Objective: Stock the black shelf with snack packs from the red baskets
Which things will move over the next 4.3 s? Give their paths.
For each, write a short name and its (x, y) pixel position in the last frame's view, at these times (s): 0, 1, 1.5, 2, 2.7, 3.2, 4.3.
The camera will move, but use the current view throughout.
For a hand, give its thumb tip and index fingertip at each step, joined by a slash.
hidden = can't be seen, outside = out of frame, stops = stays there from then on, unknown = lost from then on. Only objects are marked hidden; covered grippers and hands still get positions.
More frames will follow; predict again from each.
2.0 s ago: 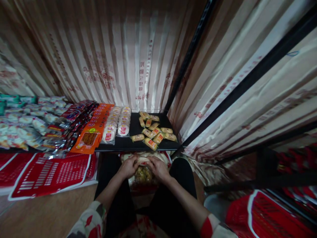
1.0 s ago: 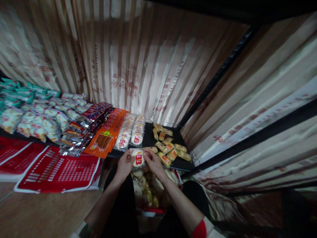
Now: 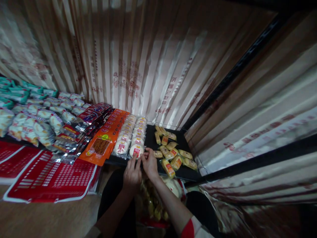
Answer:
round white snack pack with red label: hidden hidden hidden hidden (148, 195) (138, 183) (137, 158)
left hand: (138, 168)/(141, 158) (140, 162)/(139, 155) (142, 184)/(144, 188) (139, 207)/(142, 201) (144, 202)/(148, 193) (138, 183)/(137, 177) (132, 176)/(136, 168)
right hand: (143, 155)/(145, 150) (142, 160)/(138, 152) (144, 199)/(141, 195) (145, 204)/(141, 203) (155, 192)/(155, 194) (150, 188)/(151, 178) (141, 155)/(143, 155)

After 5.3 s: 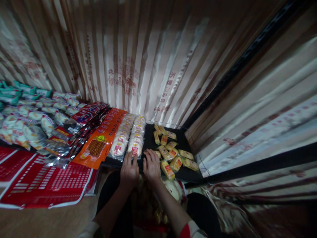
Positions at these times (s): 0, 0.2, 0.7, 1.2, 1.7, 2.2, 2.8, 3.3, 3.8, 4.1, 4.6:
round white snack pack with red label: hidden hidden hidden hidden hidden hidden hidden hidden hidden (153, 200) (151, 212)
left hand: (135, 163)/(138, 155) (136, 161)/(138, 153) (139, 160)/(138, 151) (143, 187)/(144, 191) (147, 191)/(145, 176) (149, 186)/(150, 176) (144, 201)/(146, 187) (143, 209)/(145, 203) (142, 207)/(143, 206) (140, 210)/(142, 208) (140, 210)/(143, 210)
right hand: (146, 159)/(144, 153) (147, 160)/(144, 153) (146, 161)/(143, 154) (156, 199)/(151, 191) (161, 179)/(164, 183) unknown

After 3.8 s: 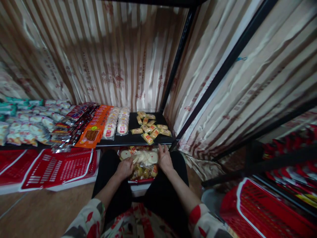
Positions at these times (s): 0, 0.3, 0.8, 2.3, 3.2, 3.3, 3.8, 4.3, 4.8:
round white snack pack with red label: hidden (140, 158) (136, 160) (123, 136) (121, 132) (121, 131) stops
round white snack pack with red label: hidden hidden hidden hidden hidden hidden hidden (136, 152) (134, 144)
left hand: (132, 163)/(134, 163) (131, 164)/(133, 164) (129, 160)/(131, 162) (118, 141)/(119, 134) (122, 141)/(123, 135) (122, 140)/(123, 135) (125, 138)/(125, 133) (124, 140)/(125, 135) (128, 147)/(128, 142)
right hand: (161, 155)/(159, 145) (149, 166)/(149, 152) (145, 159)/(144, 148) (126, 136)/(127, 136) (128, 142)/(125, 140) (132, 145)/(129, 144) (140, 159)/(136, 154) (139, 154)/(136, 151) (136, 142)/(135, 144)

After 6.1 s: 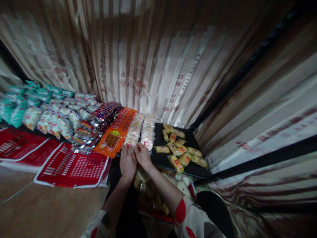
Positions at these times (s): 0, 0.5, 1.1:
left hand: (133, 152)/(132, 147) (135, 149)/(134, 144) (136, 146)/(137, 141)
right hand: (135, 147)/(133, 146) (147, 151)/(146, 142) (147, 151)/(147, 143)

